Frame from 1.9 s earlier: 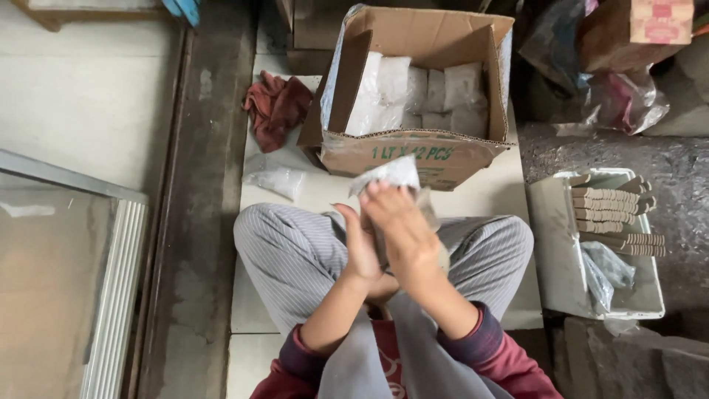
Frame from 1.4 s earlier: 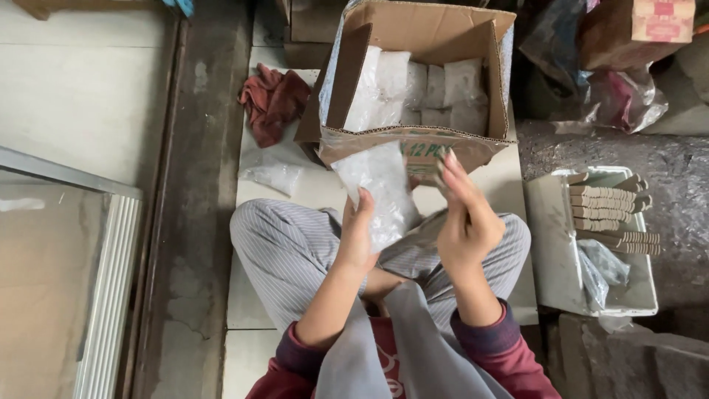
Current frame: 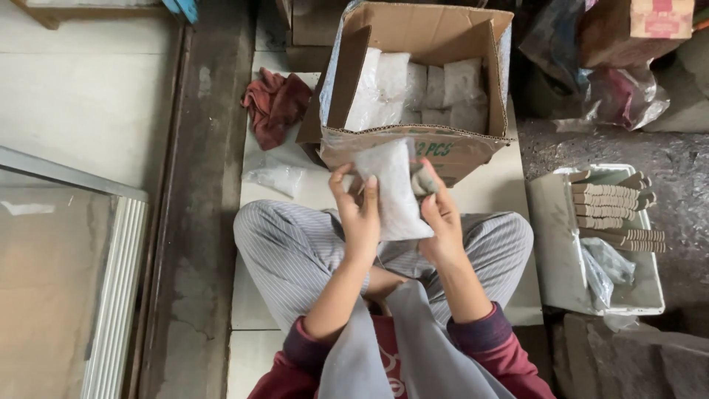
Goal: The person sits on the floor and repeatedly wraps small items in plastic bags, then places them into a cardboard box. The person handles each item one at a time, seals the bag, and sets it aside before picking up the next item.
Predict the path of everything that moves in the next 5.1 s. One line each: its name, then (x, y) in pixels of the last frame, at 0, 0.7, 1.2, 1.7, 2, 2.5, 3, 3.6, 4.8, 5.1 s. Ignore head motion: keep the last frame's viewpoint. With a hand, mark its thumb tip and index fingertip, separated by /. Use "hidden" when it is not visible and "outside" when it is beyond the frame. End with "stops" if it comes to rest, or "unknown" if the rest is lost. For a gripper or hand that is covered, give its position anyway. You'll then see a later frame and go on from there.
clear plastic bag of white granules: (392, 191) (387, 214) (385, 215) (385, 226) (392, 211) (391, 190) (387, 195) (392, 193) (390, 215) (394, 215)
olive-grey wiping cloth: (424, 183) (410, 258) (385, 209) (405, 189) (423, 176) (437, 165) (422, 198) (455, 177) (402, 194) (406, 188)
left hand: (370, 179)/(348, 164) (372, 204)/(386, 185) (348, 196)/(379, 163) (370, 190)/(409, 183) (374, 187)/(391, 182) (366, 182)/(373, 167) (371, 141)/(384, 143) (398, 164)/(396, 163) (392, 187)/(398, 166) (395, 193)/(396, 146)
right hand: (428, 192)/(430, 161) (394, 207)/(375, 199) (386, 232)/(364, 233) (418, 173)/(397, 165) (442, 155)/(428, 149) (432, 162)/(450, 156) (391, 202)/(409, 176) (479, 178)/(475, 157) (400, 196)/(404, 188) (432, 181)/(415, 174)

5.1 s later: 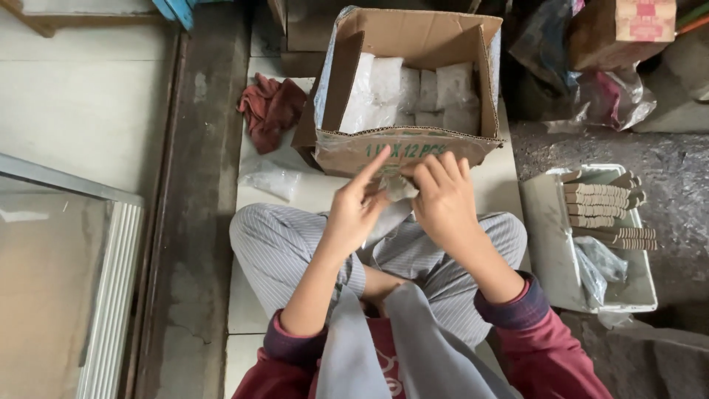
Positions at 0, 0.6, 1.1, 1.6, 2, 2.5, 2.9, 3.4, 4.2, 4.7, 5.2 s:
clear plastic bag of white granules: (388, 215) (386, 207) (384, 209) (383, 207) (376, 204) (356, 189) (330, 181) hidden hidden hidden (349, 187)
olive-grey wiping cloth: (399, 188) (408, 195) (404, 198) (407, 205) (404, 200) (388, 217) (364, 198) hidden hidden hidden (368, 207)
red rag: (270, 111) (270, 111) (270, 111) (270, 111) (270, 111) (270, 111) (270, 111) (270, 111) (251, 82) (298, 187) (377, 243)
left hand: (388, 193)/(388, 147) (381, 177)/(381, 177) (387, 184)/(391, 179) (376, 183)/(380, 186) (369, 174)/(375, 178) (343, 177)/(342, 178) (306, 165)/(306, 164) (252, 157)/(250, 154) (228, 174)/(225, 166) (299, 209)/(296, 190) (377, 232)/(365, 218)
right hand: (424, 181)/(407, 174) (393, 181)/(399, 172) (394, 197)/(397, 184) (403, 199)/(409, 193) (394, 195)/(411, 192) (377, 189)/(376, 182) (345, 190)/(356, 177) (257, 153)/(263, 133) (264, 86)/(270, 74) (307, 188)/(306, 168) (377, 242)/(378, 218)

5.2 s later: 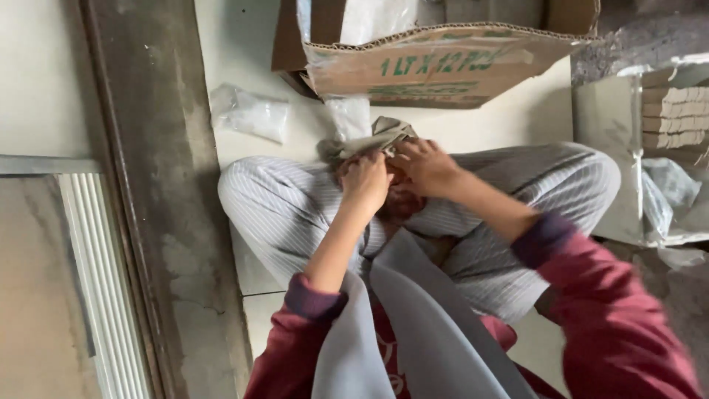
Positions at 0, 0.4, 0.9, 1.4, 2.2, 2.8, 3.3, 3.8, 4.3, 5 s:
clear plastic bag of white granules: (349, 117) (349, 117) (349, 117) (349, 117) (349, 117) (349, 117) (349, 117) (353, 116) (367, 170) (401, 130)
olive-grey wiping cloth: (371, 136) (371, 136) (371, 136) (384, 148) (379, 154) (374, 166) (394, 183) (439, 169) (480, 141) (384, 192)
red rag: (393, 191) (402, 179) (446, 190) (566, 118) hidden hidden (562, 238) stops
left hand: (392, 176)/(376, 159) (408, 184)/(410, 164) (382, 168)/(382, 163) (445, 172)/(429, 155) (396, 178)/(411, 163) (372, 165)/(368, 154) (370, 164)/(364, 154) (380, 119)/(326, 111) (338, 166)/(377, 147) (365, 195)/(398, 166)
right hand: (393, 190)/(393, 159) (592, 142)/(575, 116) (428, 201)/(420, 191) (551, 110)/(551, 88) (555, 165)/(565, 143) (499, 141)/(508, 118) (397, 168)/(395, 166) (459, 125)/(422, 132) (520, 146)/(500, 130) (382, 230)/(377, 204)

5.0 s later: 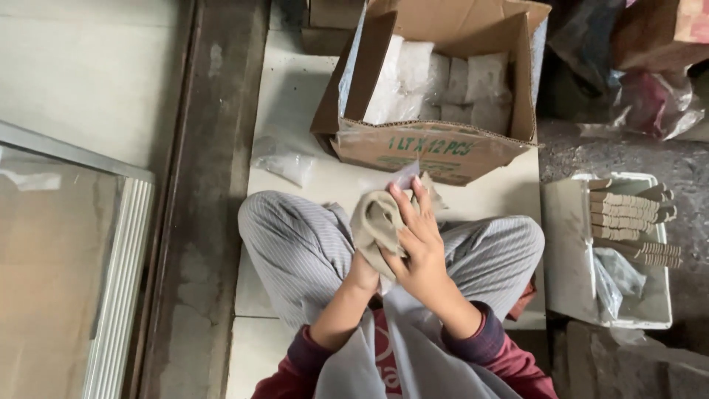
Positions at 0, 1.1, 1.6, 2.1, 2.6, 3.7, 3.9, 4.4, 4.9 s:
clear plastic bag of white granules: (399, 181) (397, 223) (400, 211) (397, 223) (401, 217) (388, 234) (387, 233) (394, 226) (396, 225)
olive-grey wiping cloth: (380, 225) (434, 231) (414, 232) (405, 244) (404, 241) (403, 209) (398, 207) (402, 221) (406, 215)
left hand: (366, 219)/(393, 206) (379, 211)/(388, 194) (394, 209)/(387, 208) (395, 216)/(393, 213) (396, 205)/(397, 205) (392, 207)/(394, 204) (391, 208)/(393, 207) (395, 200)/(395, 198) (398, 194)/(402, 193)
right hand: (375, 236)/(375, 215) (430, 197)/(430, 169) (417, 199)/(424, 192) (401, 210)/(401, 219) (406, 213)/(404, 215) (404, 213)/(403, 195) (398, 219)/(395, 199) (406, 222)/(400, 208) (404, 216)/(406, 205)

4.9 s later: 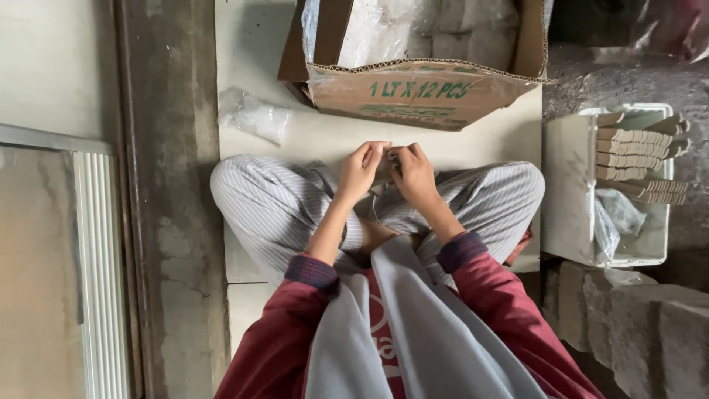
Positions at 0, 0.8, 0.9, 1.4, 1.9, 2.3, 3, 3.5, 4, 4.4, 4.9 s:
clear plastic bag of white granules: (382, 180) (392, 201) (396, 205) (407, 213) (413, 225) (416, 228) (404, 224) (403, 220) (406, 219) (411, 225) (407, 219)
olive-grey wiping cloth: (393, 166) (430, 180) (442, 181) (445, 178) (460, 215) (483, 193) (475, 213) (470, 214) (467, 208) stops
left hand: (382, 145)/(387, 143) (396, 164)/(398, 168) (401, 173)/(398, 175) (406, 186)/(403, 190) (417, 197)/(417, 198) (410, 198)/(411, 199) (402, 191)/(402, 188) (405, 188)/(404, 184) (402, 189)/(400, 187) (411, 195)/(411, 194) (408, 188)/(404, 188)
right hand: (392, 168)/(393, 156) (422, 172)/(424, 154) (423, 183)/(434, 155) (425, 173)/(430, 191) (421, 230)/(456, 226) (513, 191)/(479, 197) (457, 213)/(450, 215) (437, 215)/(428, 202) (441, 210)/(440, 176) (446, 212)/(457, 192) (448, 200)/(438, 183)

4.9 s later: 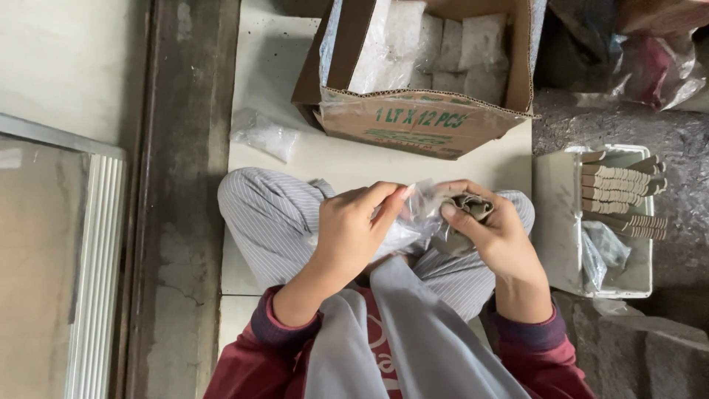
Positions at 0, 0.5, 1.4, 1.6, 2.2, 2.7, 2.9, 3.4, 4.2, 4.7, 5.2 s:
clear plastic bag of white granules: (408, 224) (411, 229) (403, 228) (402, 224) (405, 234) (402, 229) (374, 205) (374, 192) (359, 204) (393, 134) (371, 175)
olive-grey wiping cloth: (465, 216) (463, 215) (469, 223) (464, 234) (452, 200) (466, 249) (513, 232) (378, 234) (434, 174) (460, 147) (389, 237)
left hand: (410, 193)/(406, 193) (415, 197)/(411, 197) (400, 187)/(399, 193) (397, 187)/(396, 194) (409, 204)/(409, 202) (401, 196)/(400, 196) (353, 168)/(349, 169) (358, 197)/(357, 159) (318, 170)/(327, 129) (359, 158)/(360, 154) (334, 163)/(380, 141)
right hand: (445, 209)/(436, 195) (427, 219)/(441, 199) (434, 244)/(436, 209) (422, 253)/(430, 233) (459, 187)/(444, 189) (431, 251)/(441, 255) (531, 221)/(513, 218) (361, 252)/(351, 226) (410, 168)/(396, 145) (438, 173)/(485, 155) (400, 249)/(385, 238)

